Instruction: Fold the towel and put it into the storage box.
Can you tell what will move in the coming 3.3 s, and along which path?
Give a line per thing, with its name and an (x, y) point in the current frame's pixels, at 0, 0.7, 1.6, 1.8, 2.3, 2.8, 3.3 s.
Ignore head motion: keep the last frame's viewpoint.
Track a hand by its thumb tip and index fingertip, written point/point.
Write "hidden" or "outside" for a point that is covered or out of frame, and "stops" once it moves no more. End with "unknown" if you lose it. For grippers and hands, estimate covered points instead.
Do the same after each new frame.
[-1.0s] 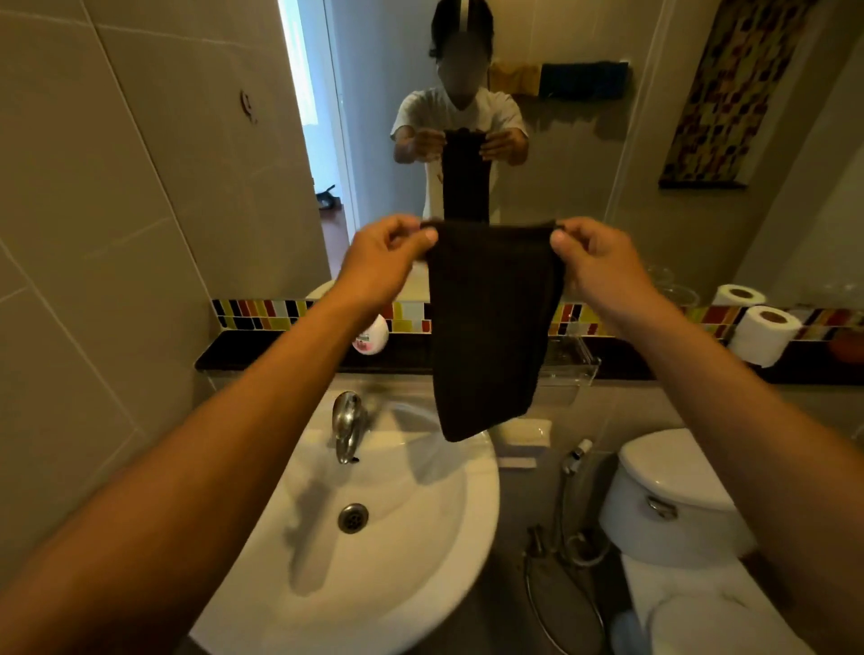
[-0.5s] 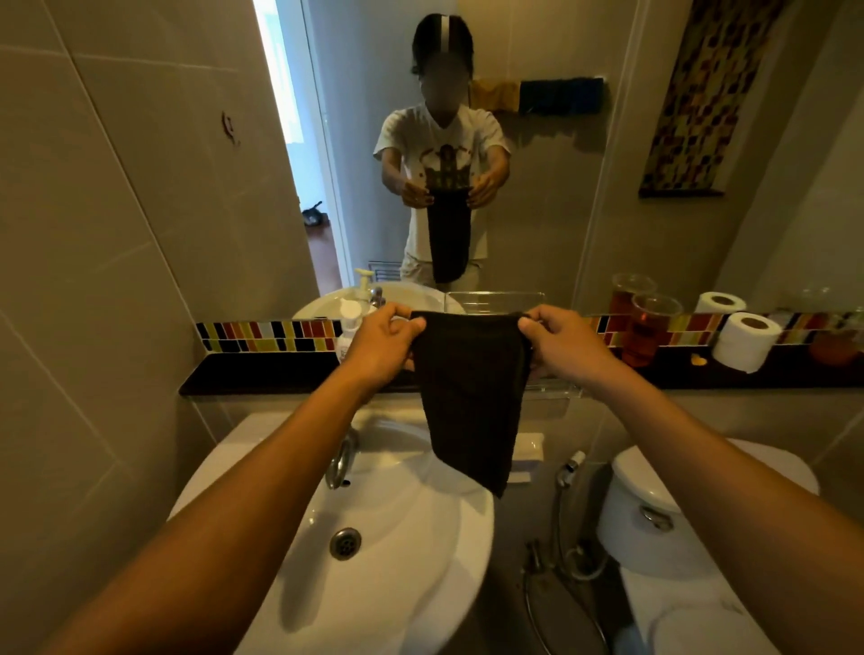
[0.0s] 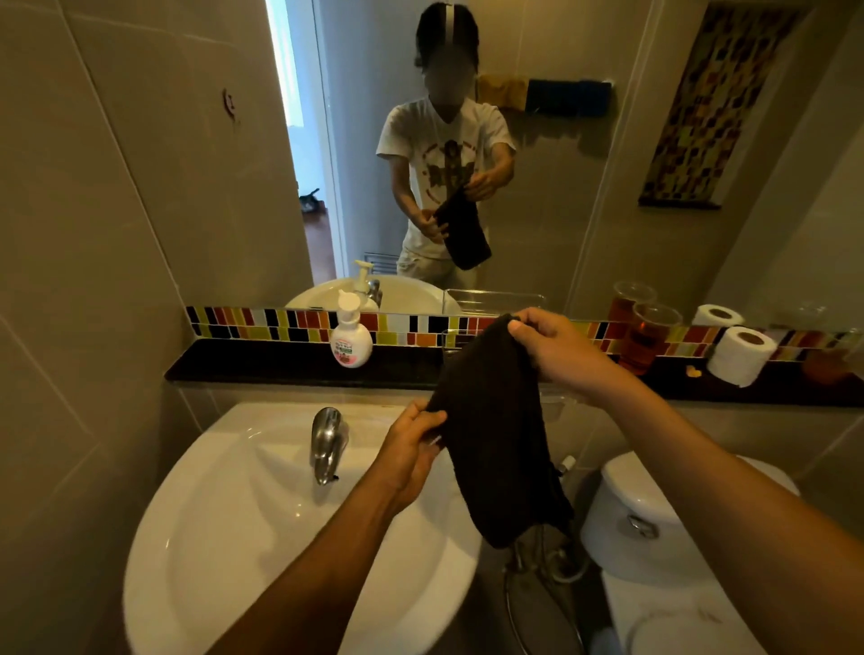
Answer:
small black towel: (497, 429) (451, 486) (465, 441) (486, 447) (499, 373) (487, 309) (481, 362)
left hand: (447, 417)/(452, 401) (450, 427)/(459, 415) (432, 398)/(422, 386) (461, 431)/(460, 398) (465, 347)/(468, 341) (459, 301)/(462, 299) (468, 369)/(459, 362)
right hand: (509, 321)/(496, 335) (513, 392)/(503, 403) (501, 421)/(496, 397) (520, 421)/(512, 409) (528, 354)/(533, 356) (515, 301)/(511, 299) (507, 371)/(500, 370)

